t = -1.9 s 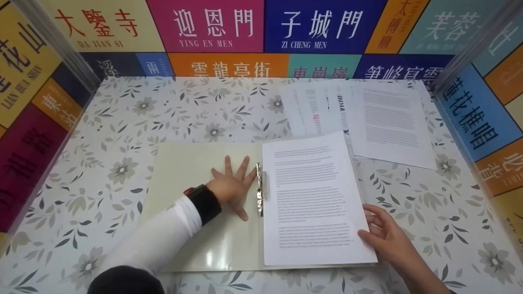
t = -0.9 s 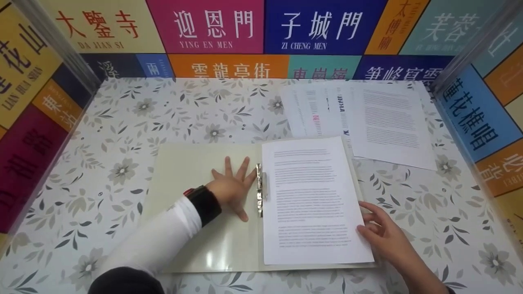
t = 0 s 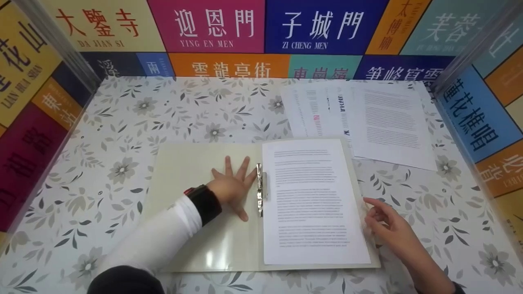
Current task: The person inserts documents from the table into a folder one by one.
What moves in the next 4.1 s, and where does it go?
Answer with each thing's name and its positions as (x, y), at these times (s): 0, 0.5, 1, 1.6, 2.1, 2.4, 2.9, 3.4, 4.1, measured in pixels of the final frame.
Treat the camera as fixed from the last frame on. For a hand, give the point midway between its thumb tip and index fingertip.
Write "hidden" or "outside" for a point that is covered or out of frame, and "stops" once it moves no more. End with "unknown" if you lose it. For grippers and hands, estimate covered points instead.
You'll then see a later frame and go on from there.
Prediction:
right hand: (369, 203) (386, 175) (405, 142) (434, 143) (426, 148) (425, 151) (424, 152) (425, 151) (430, 147)

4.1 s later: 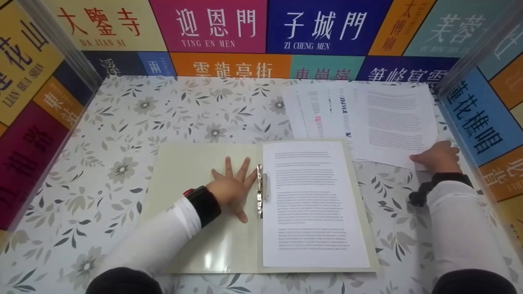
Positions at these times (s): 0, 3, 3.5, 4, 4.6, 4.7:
white printed sheet with blank lower margin: (395, 124) hidden (431, 96) (419, 102) (367, 151) (363, 160)

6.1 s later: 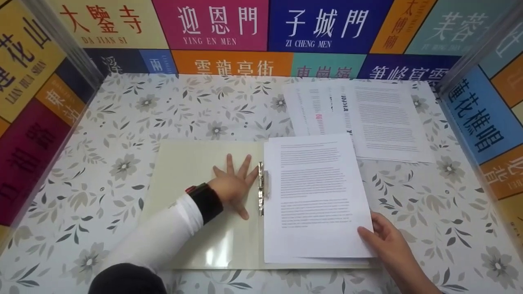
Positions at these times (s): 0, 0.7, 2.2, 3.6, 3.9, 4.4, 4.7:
right hand: (363, 216) (360, 220) (362, 219) (366, 218) (365, 218) (366, 216) (372, 202)

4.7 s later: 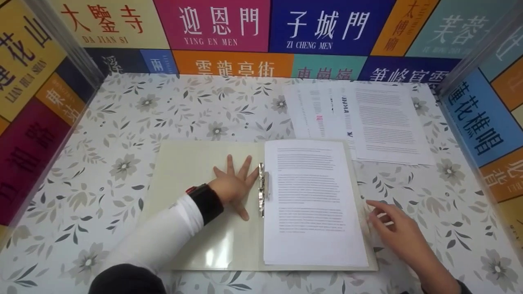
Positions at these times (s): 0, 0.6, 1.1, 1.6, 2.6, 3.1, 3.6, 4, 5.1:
right hand: (372, 204) (402, 149) (415, 115) (427, 111) (423, 146) (422, 147) (423, 145) (422, 145) (430, 140)

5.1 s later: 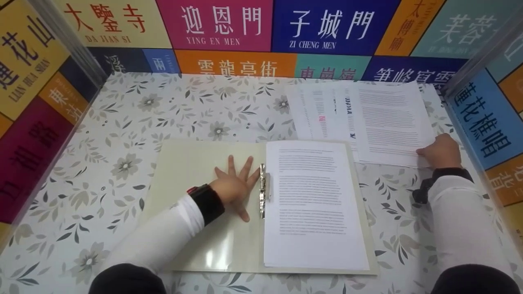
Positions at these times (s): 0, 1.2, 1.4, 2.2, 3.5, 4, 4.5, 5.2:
white printed sheet full of text: (395, 123) (405, 119) (407, 118) (422, 106) (372, 128) (339, 164) (324, 189) (318, 200)

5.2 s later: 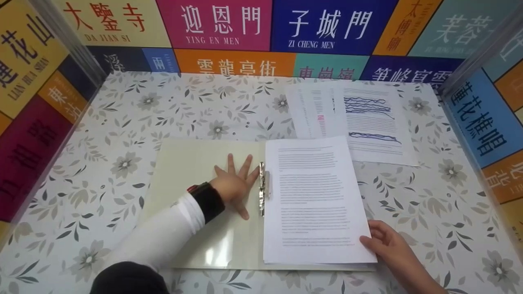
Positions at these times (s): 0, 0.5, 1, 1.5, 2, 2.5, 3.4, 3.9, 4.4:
right hand: (364, 226) (362, 227) (362, 227) (363, 224) (364, 223) (365, 224) (365, 223) (367, 221) (391, 183)

